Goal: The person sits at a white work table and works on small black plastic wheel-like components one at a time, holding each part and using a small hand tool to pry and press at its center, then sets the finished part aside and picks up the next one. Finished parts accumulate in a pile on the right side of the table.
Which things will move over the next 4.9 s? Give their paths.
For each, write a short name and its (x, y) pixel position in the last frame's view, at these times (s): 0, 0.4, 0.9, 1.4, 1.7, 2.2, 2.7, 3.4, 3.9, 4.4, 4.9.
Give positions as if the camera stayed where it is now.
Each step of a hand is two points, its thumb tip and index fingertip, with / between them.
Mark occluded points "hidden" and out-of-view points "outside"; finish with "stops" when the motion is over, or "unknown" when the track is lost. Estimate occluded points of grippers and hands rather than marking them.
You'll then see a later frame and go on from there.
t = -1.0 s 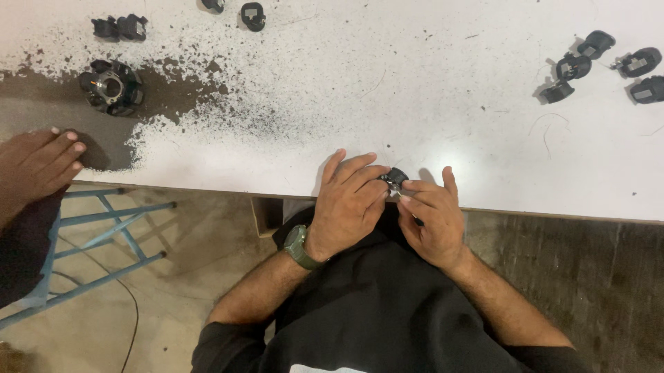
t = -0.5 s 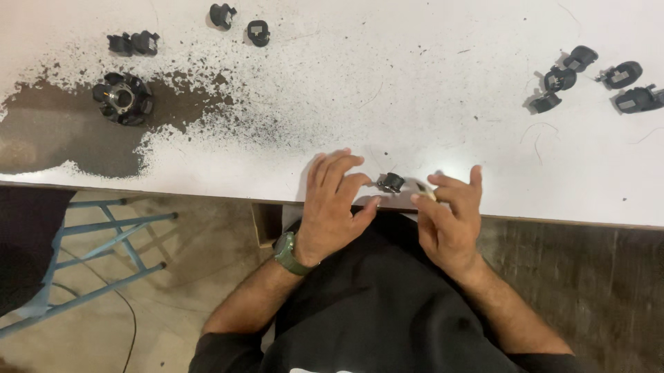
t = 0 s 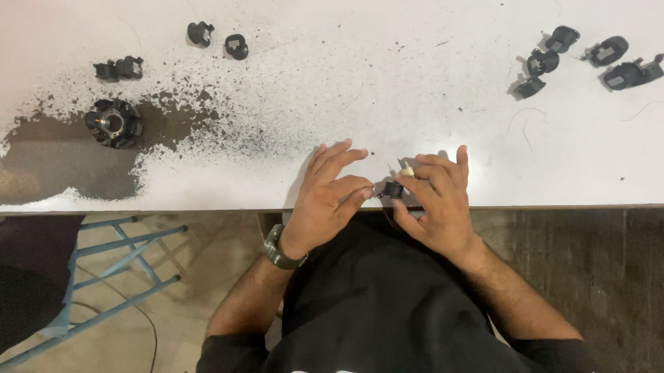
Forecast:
small black plastic coil part: (392, 190) (391, 192) (390, 188) (389, 188) (389, 189) (391, 189) (388, 189) (395, 186) (398, 185) (536, 74) (536, 74)
small cream and black hand tool: (406, 171) (405, 174) (405, 172) (405, 172) (405, 172) (403, 172) (401, 173) (414, 190) (414, 209) (511, 137) (396, 211)
left hand: (370, 192)/(370, 187) (378, 194)/(374, 190) (372, 201)/(369, 195) (375, 198)/(373, 195) (375, 189)/(372, 188) (383, 197)/(381, 193) (377, 197)/(375, 194) (381, 194)/(374, 190) (388, 196)/(379, 192) (338, 216)/(342, 190) (276, 46)/(255, 16)
right hand: (396, 203)/(397, 179) (392, 201)/(396, 183) (389, 201)/(398, 182) (388, 201)/(398, 183) (388, 200)/(398, 181) (384, 200)/(396, 183) (385, 202)/(395, 184) (405, 204)/(404, 194) (404, 204)/(405, 196) (495, 139)/(506, 135) (388, 215)/(386, 207)

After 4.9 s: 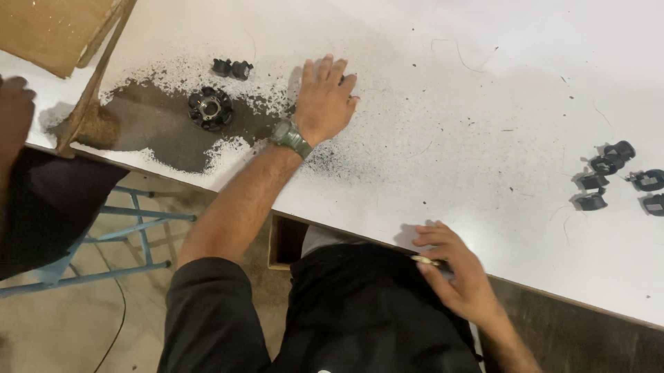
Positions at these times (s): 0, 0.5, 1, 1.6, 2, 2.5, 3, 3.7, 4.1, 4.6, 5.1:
small cream and black hand tool: (430, 262) (482, 246) (496, 248) (493, 244) (475, 220) (462, 230) (448, 271) (444, 276) stops
small black plastic coil part: (310, 63) (310, 63) (310, 63) (310, 63) (441, 222) (442, 241) (445, 241) (441, 243) stops
small black plastic coil part: (343, 81) (293, 63) (581, 164) stops
small black plastic coil part: (241, 70) (310, 100) (381, 130) (442, 181) stops
small black plastic coil part: (222, 67) (249, 64) (313, 109) (395, 166) stops
left hand: (362, 90)/(352, 63) (319, 66)/(306, 51) (381, 139)/(377, 110) (396, 178)/(375, 167) (431, 233)/(444, 213) (420, 252)/(423, 242) (426, 252)/(432, 244) (428, 253)/(432, 247) (420, 251)/(420, 248) (423, 254)/(427, 250) (426, 256)/(429, 252)
right hand: (420, 264)/(422, 255) (477, 251)/(484, 244) (489, 251)/(497, 245) (488, 247)/(498, 238) (454, 247)/(466, 223) (434, 257)/(452, 235) (440, 264)/(448, 259) (434, 266)/(442, 262) stops

